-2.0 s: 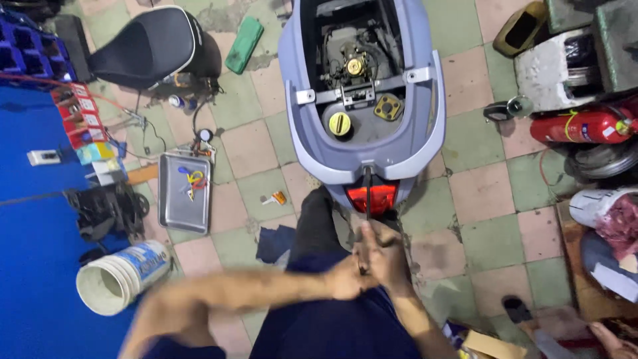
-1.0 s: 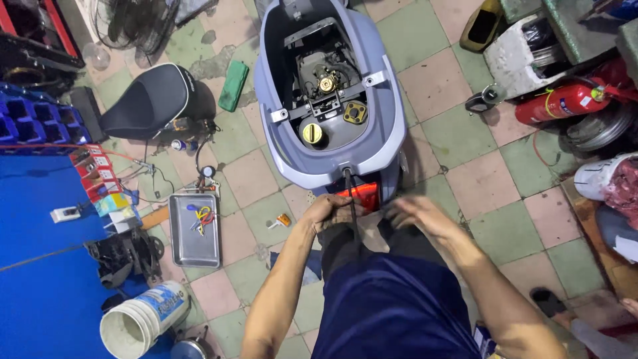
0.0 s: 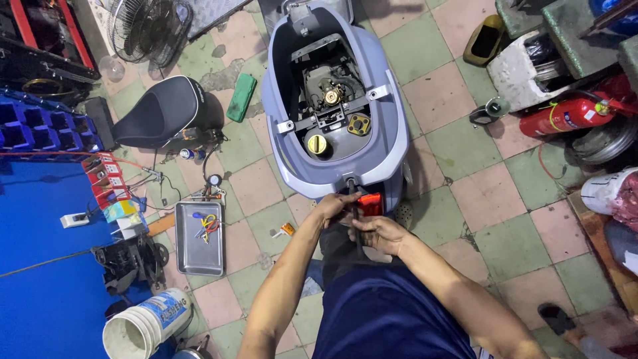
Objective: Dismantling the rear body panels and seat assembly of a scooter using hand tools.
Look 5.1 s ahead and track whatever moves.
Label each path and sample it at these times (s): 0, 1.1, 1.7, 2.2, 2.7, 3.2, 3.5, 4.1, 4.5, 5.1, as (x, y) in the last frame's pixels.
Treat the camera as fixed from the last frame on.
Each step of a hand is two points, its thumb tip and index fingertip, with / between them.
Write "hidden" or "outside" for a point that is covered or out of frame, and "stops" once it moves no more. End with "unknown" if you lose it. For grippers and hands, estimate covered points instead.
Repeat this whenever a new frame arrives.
black T-handle socket wrench: (357, 225) (359, 226) (359, 224) (357, 227) (356, 228) (358, 228) (359, 230) (364, 245) (382, 262) (368, 222)
left hand: (363, 196)/(360, 205) (364, 198)/(357, 205) (361, 200)/(355, 202) (359, 198)/(354, 200) (363, 201)/(357, 202) (361, 197)/(352, 196) (360, 195)/(349, 187) (360, 186)/(349, 180) (359, 184)/(352, 184) (312, 173)/(316, 178)
right hand: (352, 221)/(348, 223) (359, 219)/(352, 223) (357, 218)/(346, 223) (353, 219)/(342, 221) (353, 220)/(352, 223) (353, 223)/(358, 225) (352, 216)/(361, 221) (356, 217)/(358, 223) (361, 227)/(361, 235) (370, 231)/(372, 232)

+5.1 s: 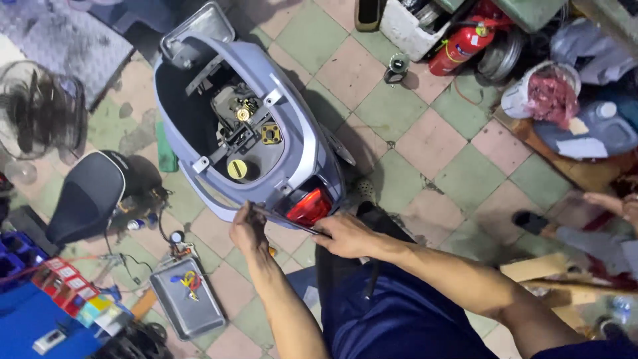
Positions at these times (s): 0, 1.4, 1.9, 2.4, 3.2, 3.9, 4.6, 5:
black T-handle socket wrench: (307, 229) (481, 241) (499, 210) (502, 211) (298, 153) (178, 183) (161, 116) hidden
silver U-shaped rear grab rail: (282, 189) (431, 182) (454, 96) (440, 108) (327, 157) hidden hidden hidden
small metal bolt: hidden hidden hidden hidden hidden (145, 180) (170, 196) (182, 204)
left hand: (243, 203)/(249, 206) (357, 200)/(353, 207) (427, 137)/(426, 143) (429, 147)/(417, 154) (289, 274)/(295, 264) (144, 181)/(148, 186) (157, 84)/(161, 89) (177, 178)/(173, 177)
right hand: (310, 237)/(315, 236) (477, 198)/(472, 210) (507, 220)/(498, 222) (511, 227)/(506, 230) (306, 186)/(298, 179) (183, 193)/(178, 195) (144, 138)/(150, 141) (161, 101)/(164, 99)

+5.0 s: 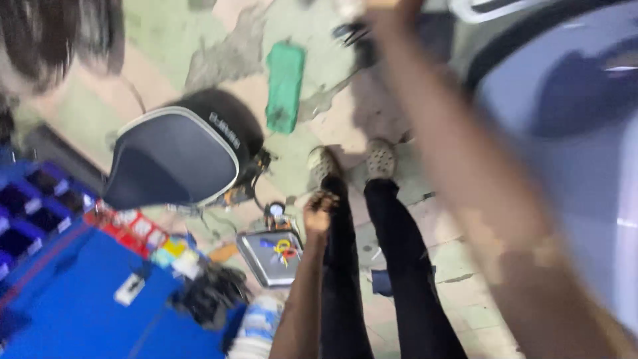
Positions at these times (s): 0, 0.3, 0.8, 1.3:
small metal bolt: (349, 253) (350, 249) (318, 264) hidden
left hand: (332, 197)/(327, 195) (344, 237)/(346, 238) (314, 257)/(314, 256) (299, 242)/(298, 244)
right hand: (347, 52)/(356, 51) (309, 125)/(313, 125) (313, 241)/(315, 236) (304, 225)/(308, 224)

